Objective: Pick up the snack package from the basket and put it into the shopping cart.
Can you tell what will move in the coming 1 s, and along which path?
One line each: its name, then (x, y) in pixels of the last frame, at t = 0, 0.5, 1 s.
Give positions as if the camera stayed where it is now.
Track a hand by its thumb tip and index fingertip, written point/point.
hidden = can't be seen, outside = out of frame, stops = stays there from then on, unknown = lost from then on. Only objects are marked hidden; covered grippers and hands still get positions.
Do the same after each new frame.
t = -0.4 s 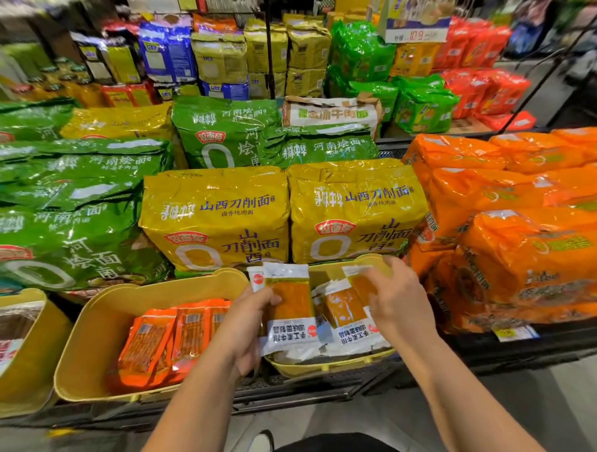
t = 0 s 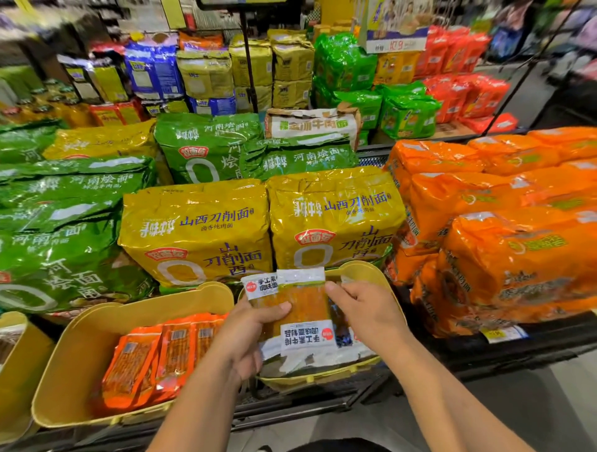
white-edged brown tofu snack packet: (304, 312) (334, 315) (327, 322)
white-edged brown tofu snack packet: (267, 308) (286, 314) (284, 330)
left hand: (296, 311)/(290, 293) (287, 305)/(282, 292) (277, 320)/(247, 289)
right hand: (326, 283)/(340, 313) (331, 312)/(339, 279) (344, 305)/(339, 291)

